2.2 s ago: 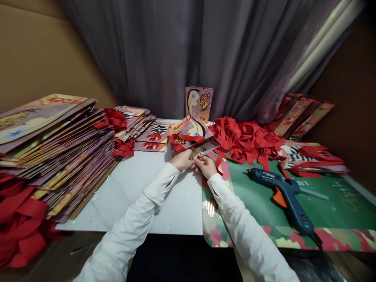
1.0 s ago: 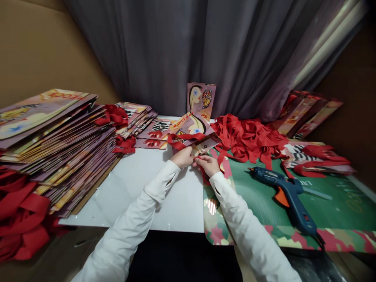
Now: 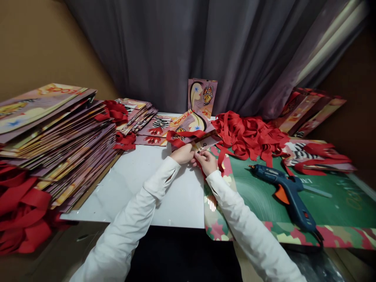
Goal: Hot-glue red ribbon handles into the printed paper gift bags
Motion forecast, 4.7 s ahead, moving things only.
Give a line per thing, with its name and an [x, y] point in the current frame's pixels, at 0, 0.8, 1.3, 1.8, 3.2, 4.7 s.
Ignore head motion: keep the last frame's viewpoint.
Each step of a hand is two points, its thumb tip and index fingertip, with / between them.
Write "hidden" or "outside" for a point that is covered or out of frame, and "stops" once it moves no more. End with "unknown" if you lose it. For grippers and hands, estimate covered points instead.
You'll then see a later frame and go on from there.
red ribbon handle: [221, 158] [221, 159] [221, 159] [222, 160] [212, 173] [228, 197]
right hand: [193, 152]/[198, 157] [196, 152]/[199, 155] [194, 151]/[201, 154] [196, 150]/[197, 159] [204, 155]/[205, 154] [249, 233]/[255, 240]

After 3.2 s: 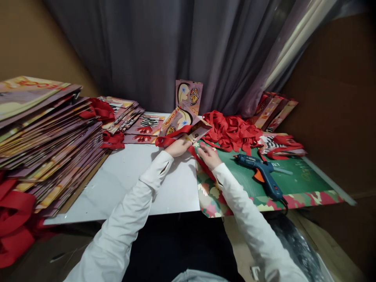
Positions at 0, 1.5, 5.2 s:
red ribbon handle: [203, 164] [218, 182] [204, 180]
right hand: [195, 149]/[195, 148] [236, 205]/[241, 211] [198, 148]/[204, 151]

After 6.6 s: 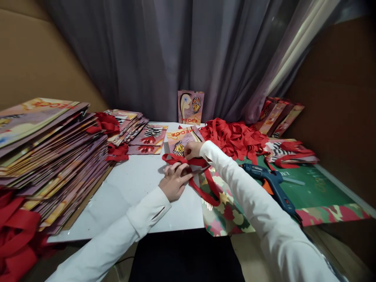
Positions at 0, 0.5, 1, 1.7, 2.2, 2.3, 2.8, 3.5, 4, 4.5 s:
red ribbon handle: [210, 198] [210, 198] [208, 197] [209, 198] [210, 199] [211, 198] [207, 194] [215, 188] [203, 191] [210, 200]
right hand: [183, 163]/[186, 158] [192, 141]/[193, 132] [200, 174]/[195, 168] [192, 172]/[186, 170] [204, 175]/[203, 178] [220, 176]/[222, 186] [215, 211]/[204, 199] [198, 197]/[191, 185] [203, 188]/[200, 180] [269, 194]/[279, 194]

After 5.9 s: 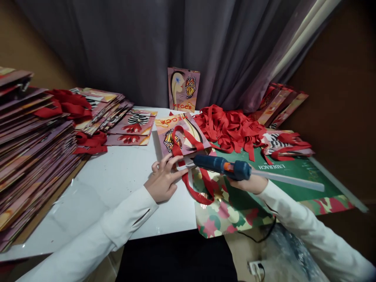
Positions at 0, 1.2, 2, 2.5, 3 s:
blue hot glue gun: [226, 168] [200, 159] [210, 159] [215, 157] [220, 156]
right hand: [229, 180]/[224, 176] [204, 172]/[206, 171] [214, 170]/[212, 164] unknown

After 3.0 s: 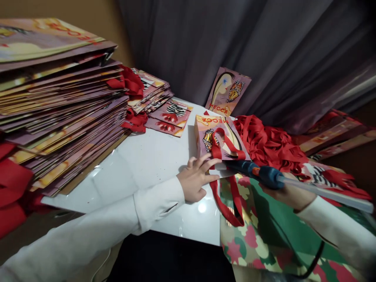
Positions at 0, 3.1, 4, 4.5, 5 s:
blue hot glue gun: [258, 172] [259, 169] [249, 173] [238, 169] [237, 168]
right hand: [262, 184]/[267, 186] [268, 183]/[265, 174] [252, 190]/[248, 179] [247, 188]/[242, 175] [243, 189]/[239, 178]

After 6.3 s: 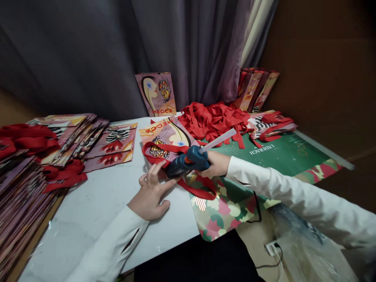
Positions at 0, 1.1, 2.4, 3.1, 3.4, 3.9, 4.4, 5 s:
blue hot glue gun: [190, 161] [195, 159] hidden [204, 156] [220, 154] [235, 152] [207, 155] [232, 137]
left hand: [164, 201]/[179, 180] [164, 202]/[181, 178] [171, 203]/[182, 178] [174, 203]/[182, 178] [171, 202]/[182, 178] [169, 203]/[182, 177] stops
right hand: [200, 175]/[198, 170] [207, 170]/[204, 165] unknown

